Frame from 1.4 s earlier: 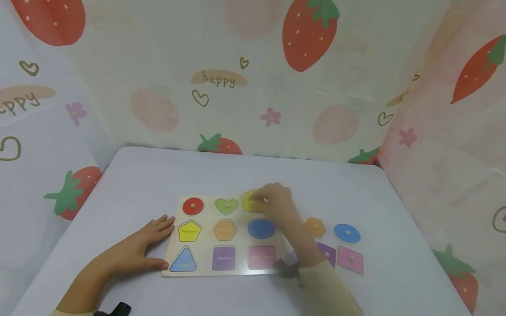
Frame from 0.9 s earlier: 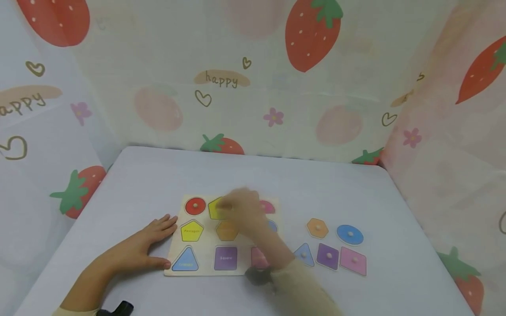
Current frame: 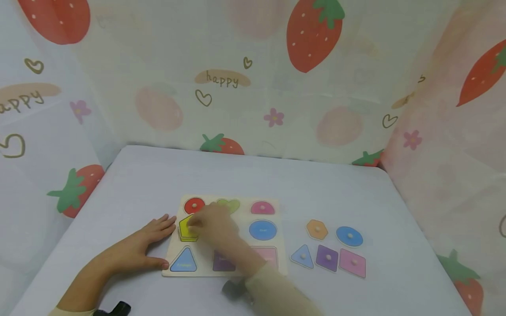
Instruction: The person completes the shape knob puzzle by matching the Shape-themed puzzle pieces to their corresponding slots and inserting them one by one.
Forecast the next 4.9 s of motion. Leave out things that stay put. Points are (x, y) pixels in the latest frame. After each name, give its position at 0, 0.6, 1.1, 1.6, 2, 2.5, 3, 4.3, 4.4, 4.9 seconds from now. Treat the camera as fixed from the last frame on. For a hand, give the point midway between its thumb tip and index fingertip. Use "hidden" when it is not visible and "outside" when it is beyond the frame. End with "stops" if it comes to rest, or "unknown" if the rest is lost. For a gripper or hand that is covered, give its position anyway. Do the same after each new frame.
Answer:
right hand: (191, 221) (189, 224) (190, 223) (190, 224) (191, 223) (208, 215) (240, 211) (305, 210) (307, 210) (311, 215)

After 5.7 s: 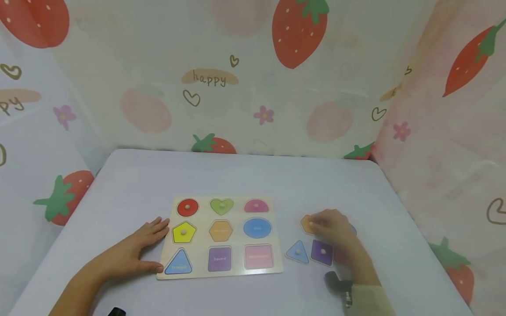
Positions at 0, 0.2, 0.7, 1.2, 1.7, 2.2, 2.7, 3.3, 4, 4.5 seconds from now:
orange hexagon puzzle piece: (311, 225) (311, 225) (305, 212) (286, 194) (251, 195) (231, 206) (223, 217) (220, 227) stops
right hand: (303, 217) (303, 218) (298, 208) (280, 192) (248, 194) (229, 205) (221, 213) (222, 224) stops

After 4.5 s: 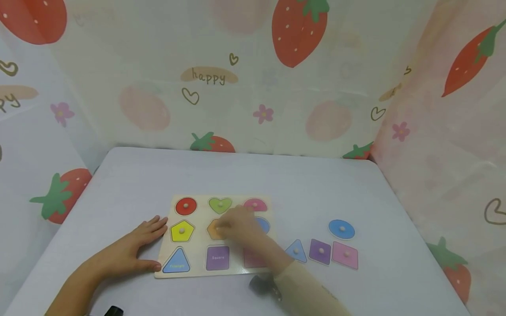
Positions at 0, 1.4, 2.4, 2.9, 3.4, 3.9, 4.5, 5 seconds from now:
right hand: (218, 225) (252, 212) (299, 209) (320, 206) (329, 211) (332, 219) (332, 222) (331, 217)

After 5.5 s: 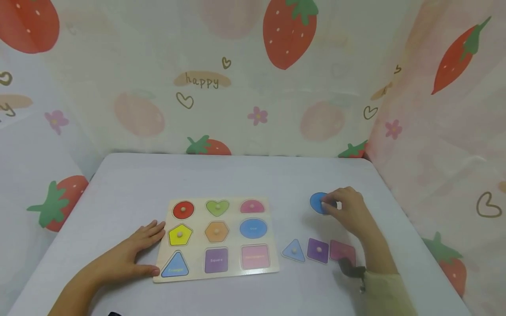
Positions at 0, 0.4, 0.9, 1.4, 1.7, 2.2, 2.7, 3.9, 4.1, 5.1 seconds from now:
blue oval puzzle piece: (323, 203) (298, 196) (273, 193) (261, 205) (256, 211) (253, 221) (252, 225) stops
right hand: (315, 201) (293, 196) (270, 194) (257, 204) (254, 209) (251, 216) (251, 223) (248, 223) (249, 223) (253, 221)

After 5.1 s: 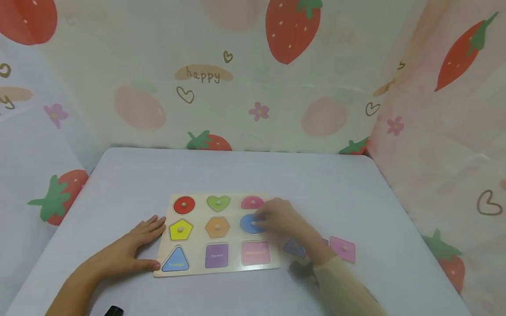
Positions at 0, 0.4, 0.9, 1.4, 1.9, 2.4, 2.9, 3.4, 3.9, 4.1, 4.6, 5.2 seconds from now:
light blue triangle puzzle piece: (293, 248) (293, 248) (293, 248) (293, 248) (293, 248) (288, 231) (261, 216) (233, 213) (204, 224) (195, 230) (184, 245) (175, 255)
right hand: (253, 217) (270, 218) (284, 227) (287, 239) (288, 239) (283, 225) (260, 214) (230, 213) (205, 221) (196, 225) (186, 239) (176, 248)

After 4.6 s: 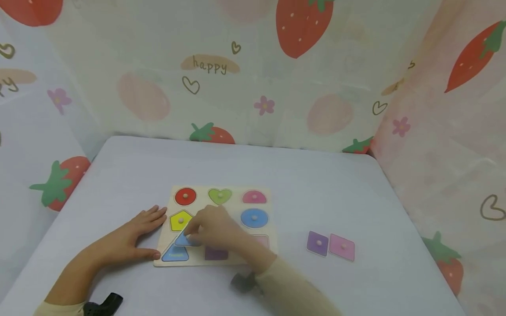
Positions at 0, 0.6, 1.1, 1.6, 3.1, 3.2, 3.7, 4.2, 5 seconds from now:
light blue triangle puzzle piece: (186, 237) (176, 247) stops
right hand: (187, 231) (178, 240) (177, 241) (176, 244) (230, 222) (242, 220) (289, 214) (304, 218) (311, 235)

